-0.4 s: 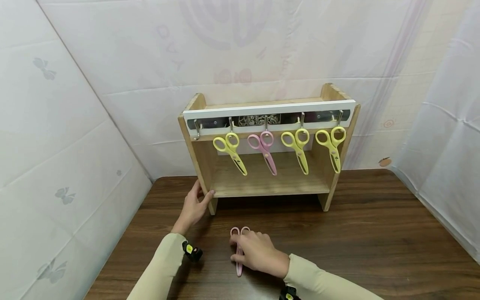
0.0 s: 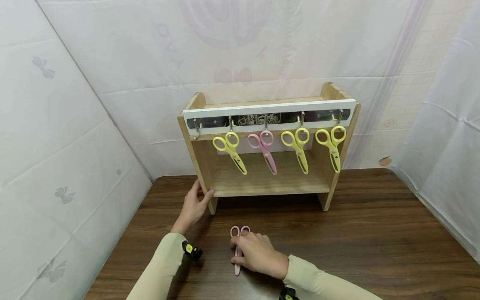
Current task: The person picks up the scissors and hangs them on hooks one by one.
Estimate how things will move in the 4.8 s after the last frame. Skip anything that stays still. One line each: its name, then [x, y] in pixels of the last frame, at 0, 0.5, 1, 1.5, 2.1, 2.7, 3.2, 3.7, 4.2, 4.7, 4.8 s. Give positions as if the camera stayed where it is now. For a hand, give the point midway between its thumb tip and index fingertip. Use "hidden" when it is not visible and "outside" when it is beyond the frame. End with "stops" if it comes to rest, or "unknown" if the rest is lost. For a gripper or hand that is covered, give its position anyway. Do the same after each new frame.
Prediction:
pink scissors: [239, 247] [237, 249] [237, 248] [240, 242] [241, 241] [242, 237] [234, 213] [214, 184] [205, 163] stops
right hand: [225, 258] [226, 260] [239, 253] [247, 249] [247, 249] [248, 242] [242, 216] [223, 193] [208, 174] stops

